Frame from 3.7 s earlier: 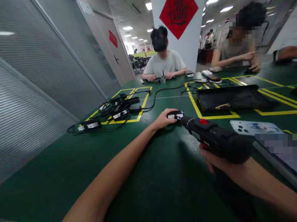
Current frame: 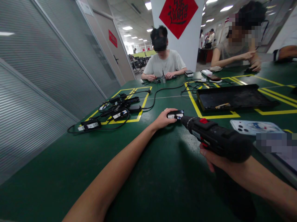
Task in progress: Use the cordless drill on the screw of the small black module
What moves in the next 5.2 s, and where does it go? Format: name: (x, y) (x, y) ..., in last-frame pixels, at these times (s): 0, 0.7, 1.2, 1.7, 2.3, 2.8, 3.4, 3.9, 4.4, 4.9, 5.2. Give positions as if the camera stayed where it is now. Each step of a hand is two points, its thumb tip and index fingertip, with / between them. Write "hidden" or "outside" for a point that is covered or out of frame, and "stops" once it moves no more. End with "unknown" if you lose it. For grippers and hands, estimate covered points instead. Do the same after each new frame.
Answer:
black and red cordless drill: (219, 139) (219, 138) (219, 139) (219, 139) (219, 138) (219, 138) (218, 138) (218, 139) (208, 143) (202, 141) (209, 137)
right hand: (202, 150)/(208, 165) (202, 150)/(211, 168) (203, 150)/(209, 165) (203, 149)/(210, 165) (203, 150)/(211, 167) (203, 150)/(202, 157) (203, 151)/(198, 148) (199, 156)/(195, 148) (193, 160)/(195, 159) (191, 160)/(194, 162) (194, 152)/(203, 171)

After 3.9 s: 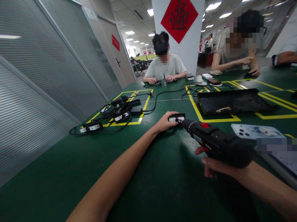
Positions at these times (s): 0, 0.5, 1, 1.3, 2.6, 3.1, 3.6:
black and red cordless drill: (220, 143) (210, 147) (204, 145) (211, 141) (218, 142) (217, 144) (219, 137)
right hand: (202, 160)/(197, 152) (195, 164)/(197, 163) (194, 164)/(196, 166) (196, 155)/(206, 175) (203, 157)/(205, 167) (204, 162)/(207, 171) (201, 150)/(201, 153)

